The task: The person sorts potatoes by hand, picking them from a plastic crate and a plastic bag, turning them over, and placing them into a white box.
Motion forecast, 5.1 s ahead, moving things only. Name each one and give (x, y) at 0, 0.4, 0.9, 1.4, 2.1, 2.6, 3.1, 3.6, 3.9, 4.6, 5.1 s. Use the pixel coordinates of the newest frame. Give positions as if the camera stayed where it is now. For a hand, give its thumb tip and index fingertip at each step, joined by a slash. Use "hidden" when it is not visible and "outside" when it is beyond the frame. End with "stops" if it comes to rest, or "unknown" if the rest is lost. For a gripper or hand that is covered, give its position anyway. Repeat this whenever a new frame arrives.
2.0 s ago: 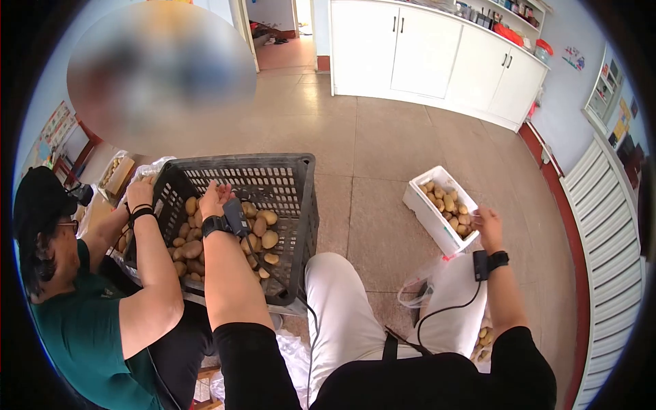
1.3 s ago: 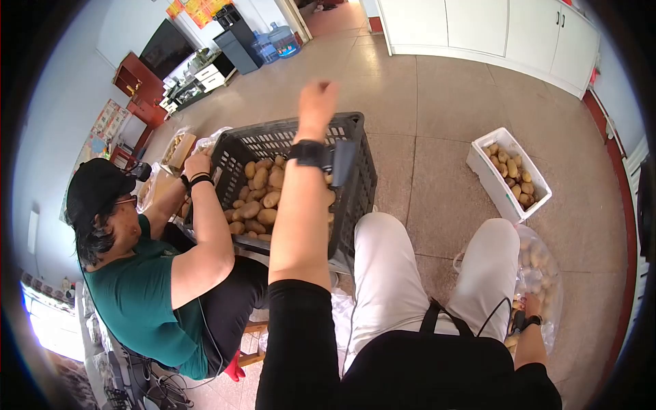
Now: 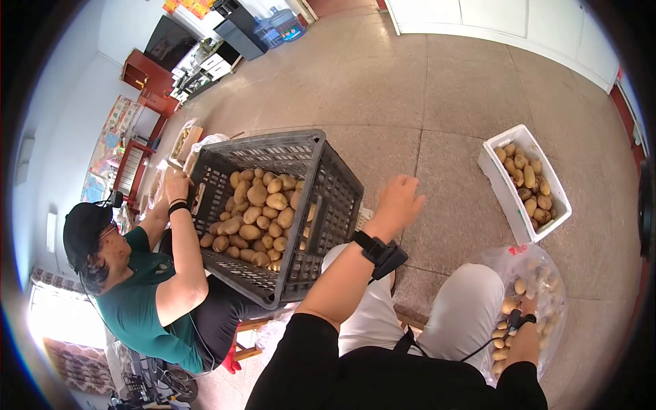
bunch of small potatoes: hidden hidden hidden hidden hidden hidden hidden hidden hidden (503, 326) (548, 235)
left hand: (420, 197)/(416, 184) (421, 200)/(415, 185) (420, 202)/(415, 188) (422, 205)/(420, 190) (446, 204)/(440, 189) (447, 204)/(442, 190) (446, 205)/(442, 191) (448, 205)/(444, 191) (448, 205)/(445, 191) (445, 207)/(442, 194) (436, 205)/(438, 199)
right hand: (522, 297)/(531, 291) (507, 316)/(510, 309) (491, 315)/(494, 311) (480, 317)/(478, 312) (527, 325)/(528, 322) (502, 327)/(505, 330) (498, 323)/(501, 325) (492, 349)/(490, 352) (500, 338)/(501, 343) (502, 321)/(500, 322) (560, 235)/(544, 222)

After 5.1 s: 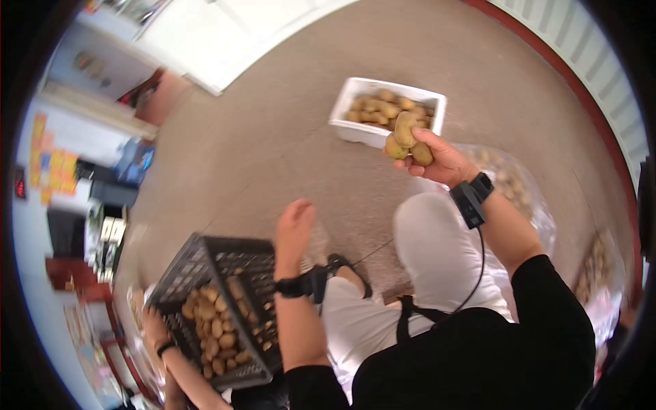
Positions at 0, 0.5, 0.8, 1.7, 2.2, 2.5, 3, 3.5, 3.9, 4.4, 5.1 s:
bunch of small potatoes: (407, 140) (297, 193) (292, 204) (299, 213) (288, 216) (289, 216) (305, 221) (206, 205) (161, 273) hidden hidden
left hand: (310, 208)/(310, 203) (272, 207)/(285, 199) (279, 204)/(290, 199) (291, 214)/(290, 195) (269, 210)/(278, 205) (265, 209)/(280, 205) (294, 219)/(307, 204) (188, 200)/(207, 184) (141, 265)/(159, 263) (185, 311)/(196, 314) (189, 310)/(201, 312)
right hand: (414, 130)/(396, 135) (299, 204)/(295, 185) (296, 211)/(288, 190) (294, 187)/(298, 211) (308, 173)/(302, 185) (313, 187)/(302, 175) (309, 192)/(317, 197) (308, 174)/(312, 185) (316, 166)/(320, 177) (309, 171)/(315, 183) (307, 172)/(313, 183)

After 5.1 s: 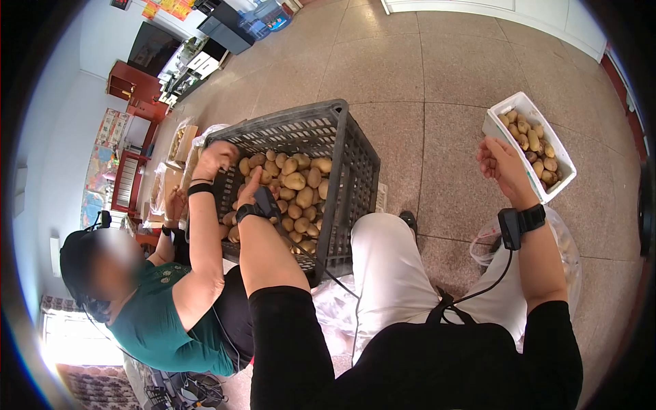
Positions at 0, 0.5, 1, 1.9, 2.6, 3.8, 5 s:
large yellow potato: hidden hidden hidden hidden hidden (537, 327) (487, 132)
left hand: (257, 166)/(265, 176) (242, 177)/(255, 178) (228, 188)/(240, 182) (243, 172)/(248, 175) (275, 155)/(273, 156) (459, 157)/(450, 154) (454, 123)/(475, 138)

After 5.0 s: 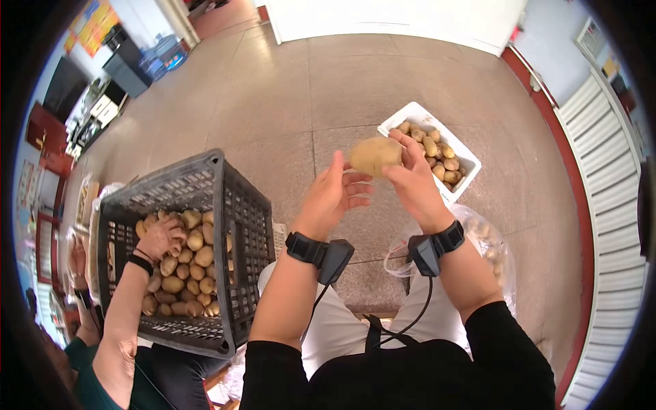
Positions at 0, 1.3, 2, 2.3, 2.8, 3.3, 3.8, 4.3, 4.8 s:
large yellow potato: (375, 156) (363, 155) (356, 158) (299, 121) (110, 169) hidden hidden hidden hidden
left hand: (338, 154)/(363, 164) (363, 175)/(348, 142) (353, 169)/(352, 152) (297, 133)/(297, 117) (105, 167)/(121, 160) (172, 215)/(177, 216) (167, 105)/(156, 100) (324, 189)/(321, 184) (329, 195)/(327, 187)
right hand: (388, 165)/(389, 137) (378, 168)/(375, 135) (372, 174)/(374, 133) (381, 161)/(384, 131) (394, 156)/(394, 130) (382, 163)/(386, 139) (386, 164)/(388, 137) (388, 163)/(391, 142) (360, 163)/(362, 147)

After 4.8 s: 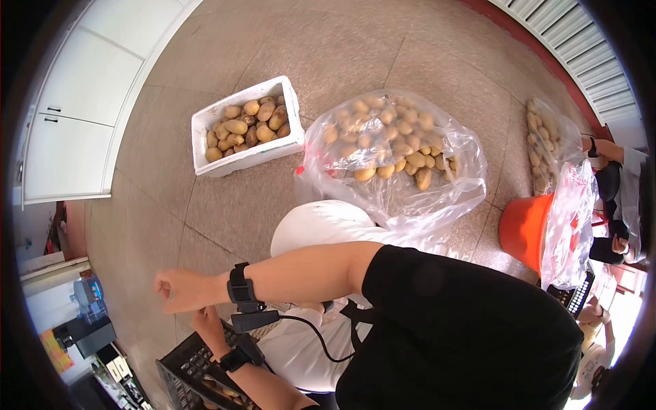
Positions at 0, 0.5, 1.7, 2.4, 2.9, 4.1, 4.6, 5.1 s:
left hand: (208, 302)/(203, 296) (203, 302)/(196, 297) (204, 284)/(198, 281) (205, 281)/(199, 279) stops
right hand: (170, 309)/(162, 290) (139, 212)/(139, 201) (404, 143)/(407, 122) (414, 178)/(424, 173) (389, 198)/(401, 185) (399, 170)/(416, 163) (403, 189)/(413, 172) (391, 200)/(390, 176)

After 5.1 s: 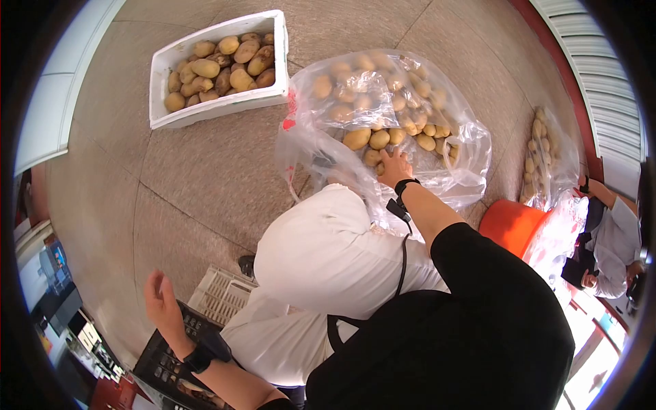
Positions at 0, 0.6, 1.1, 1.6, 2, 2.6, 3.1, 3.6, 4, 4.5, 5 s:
elongated yellow potato: (392, 155) (369, 110) (109, 341) (127, 346) (132, 347) (137, 360) (134, 350) (137, 345) (136, 346) (133, 351) (132, 354)
oval brownish potato: (381, 167) (355, 121) (128, 338) (131, 344) (156, 353) (169, 370) (170, 366) (173, 359) (169, 359) (165, 362) (166, 364)
left hand: (164, 281)/(157, 272) (175, 294)/(165, 284) (143, 346)/(131, 311) (130, 350)/(126, 332) (132, 351)/(139, 343) (137, 370)/(132, 346) (145, 363)/(122, 343) (147, 350)/(124, 337) (143, 357)/(126, 335) (139, 359)/(127, 342) (138, 361)/(125, 344)
right hand: (381, 180)/(386, 151) (375, 101)/(353, 106) (90, 335)/(108, 342) (114, 342)/(123, 339) (138, 360)/(116, 327) (150, 375)/(122, 343) (137, 345)/(117, 330) (136, 334)/(132, 328) (123, 327)/(126, 323) (54, 189)/(49, 184) (133, 77)/(133, 58)

